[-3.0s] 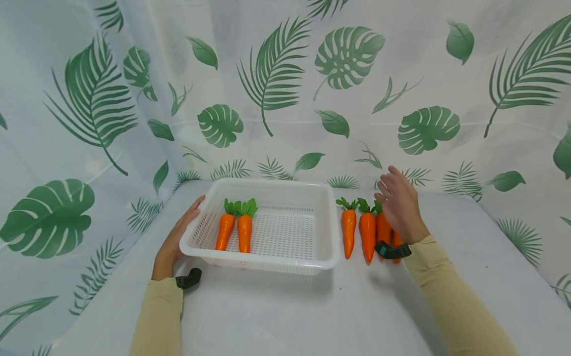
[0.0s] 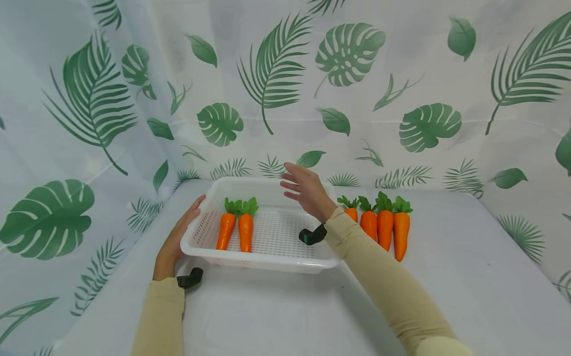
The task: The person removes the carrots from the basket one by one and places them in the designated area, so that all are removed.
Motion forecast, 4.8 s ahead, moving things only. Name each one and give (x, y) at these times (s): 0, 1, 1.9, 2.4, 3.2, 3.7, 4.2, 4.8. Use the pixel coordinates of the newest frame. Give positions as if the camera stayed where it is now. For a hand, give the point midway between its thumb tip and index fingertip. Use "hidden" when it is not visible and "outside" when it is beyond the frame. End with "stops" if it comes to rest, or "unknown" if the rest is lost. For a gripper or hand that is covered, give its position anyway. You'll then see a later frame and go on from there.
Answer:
right hand: (295, 166) (270, 180) (261, 194) (254, 200) (250, 212) (249, 215) stops

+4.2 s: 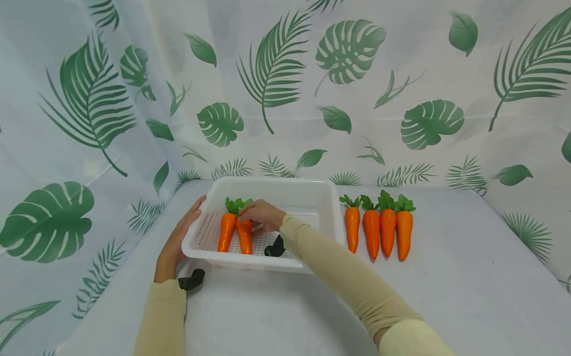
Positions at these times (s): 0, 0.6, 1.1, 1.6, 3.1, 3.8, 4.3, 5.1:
orange toy carrot with green leaves: (244, 232) (246, 233) (247, 232) (248, 227) (274, 204) (289, 199) (304, 199) (327, 199)
right hand: (248, 218) (250, 220) (251, 219) (253, 211) (281, 186) (297, 181) (311, 181) (335, 181)

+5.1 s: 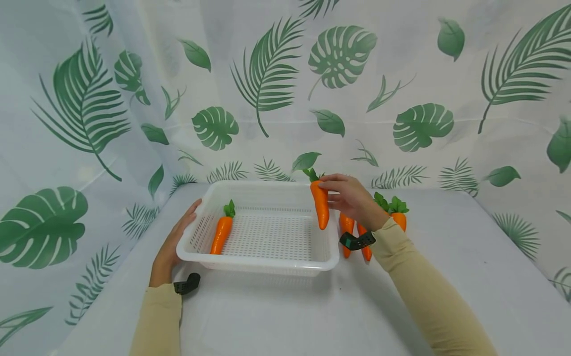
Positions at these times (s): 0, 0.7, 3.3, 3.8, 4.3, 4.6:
orange toy carrot with green leaves: (320, 201) (341, 205) (430, 231) (424, 237) (421, 237) (419, 237)
right hand: (329, 183) (348, 186) (432, 209) (428, 214) stops

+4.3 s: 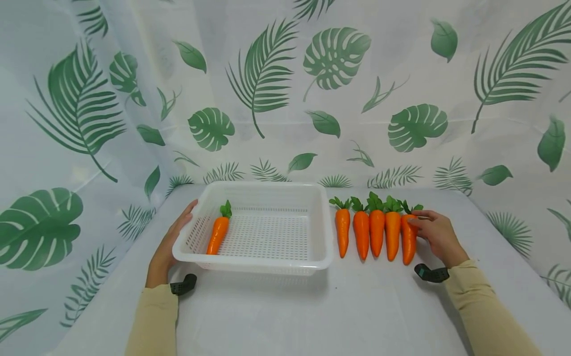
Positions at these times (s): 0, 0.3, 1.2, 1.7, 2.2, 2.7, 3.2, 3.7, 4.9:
right hand: (421, 214) (421, 215) (423, 213) (436, 203) (429, 184) (401, 171) (367, 163) (340, 159) (284, 170)

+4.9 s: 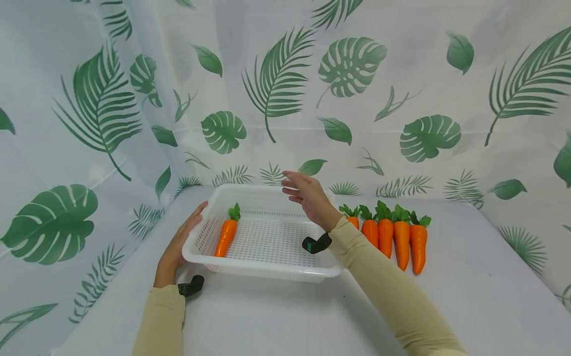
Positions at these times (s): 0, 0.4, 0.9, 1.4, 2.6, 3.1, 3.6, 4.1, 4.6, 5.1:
right hand: (296, 175) (282, 177) (273, 182) (260, 192) (241, 213) (237, 216) (233, 218) (234, 218) (236, 216) (241, 213)

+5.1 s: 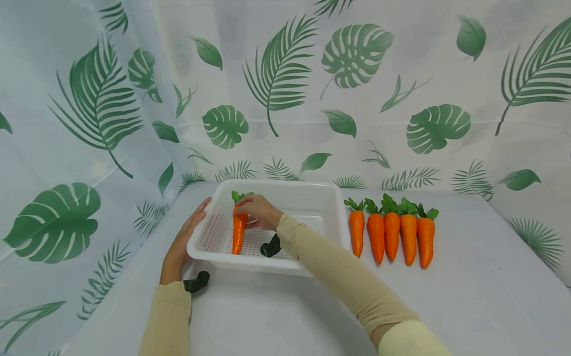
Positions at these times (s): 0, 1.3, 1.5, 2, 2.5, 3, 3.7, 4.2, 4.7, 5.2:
orange toy carrot with green leaves: (239, 227) (269, 211) (275, 208) (298, 204) (329, 202) (356, 205) (394, 214) (427, 220) (455, 235) (455, 242)
right hand: (244, 209) (275, 191) (281, 187) (305, 183) (335, 179) (363, 183) (399, 188) (433, 192) (460, 206) (464, 215)

